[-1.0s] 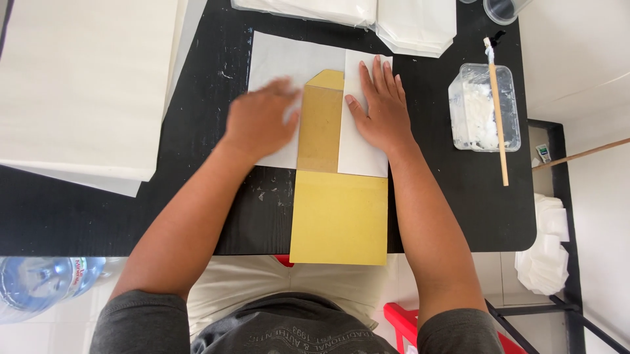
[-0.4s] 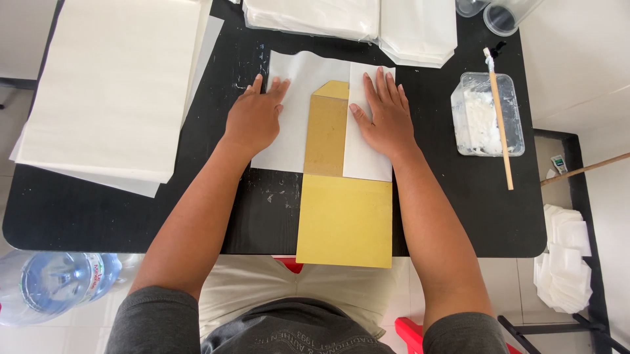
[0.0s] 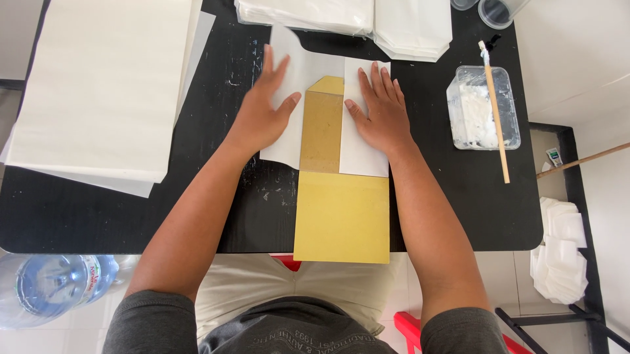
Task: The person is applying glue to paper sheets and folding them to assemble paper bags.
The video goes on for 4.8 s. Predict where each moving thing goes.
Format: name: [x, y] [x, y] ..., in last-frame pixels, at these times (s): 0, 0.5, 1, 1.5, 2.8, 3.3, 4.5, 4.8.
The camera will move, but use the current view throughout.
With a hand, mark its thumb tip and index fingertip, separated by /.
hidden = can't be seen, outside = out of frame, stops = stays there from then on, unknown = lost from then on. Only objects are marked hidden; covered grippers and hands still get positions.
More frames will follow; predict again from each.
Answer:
white paper sheet: [327, 110] [322, 111] [327, 110] [348, 113] stops
left hand: [295, 96]/[286, 56] [275, 94]/[266, 87] [274, 80]/[253, 101] [331, 80]/[310, 101] [348, 135]/[357, 105] [350, 132]/[356, 101] [351, 131]/[348, 122] [348, 133]/[351, 116]
right hand: [349, 100]/[360, 69] [349, 100]/[360, 69] [348, 101]/[361, 69] [347, 102]/[359, 69] [363, 97]/[361, 68] [363, 97]/[362, 67] [306, 76]/[305, 56] [304, 98]/[309, 73]

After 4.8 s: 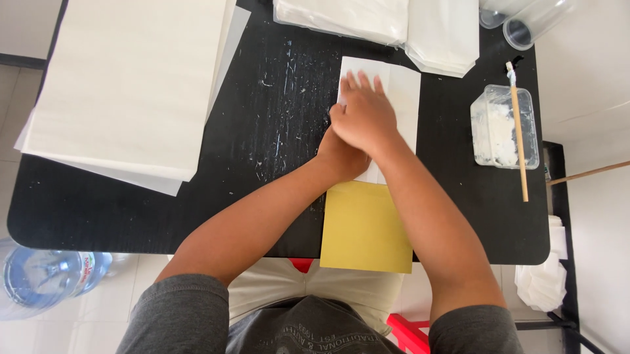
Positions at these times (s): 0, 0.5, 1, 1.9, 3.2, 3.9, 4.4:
left hand: [377, 142]/[379, 125] [379, 140]/[379, 124] [380, 146]/[387, 110] [394, 138]/[387, 99] [363, 99]/[355, 65] [364, 115]/[350, 83] [364, 178]/[352, 137]
right hand: [340, 104]/[343, 79] [343, 74]/[339, 51] [409, 100]/[407, 72] [396, 107]/[402, 80] [387, 114]/[399, 81] stops

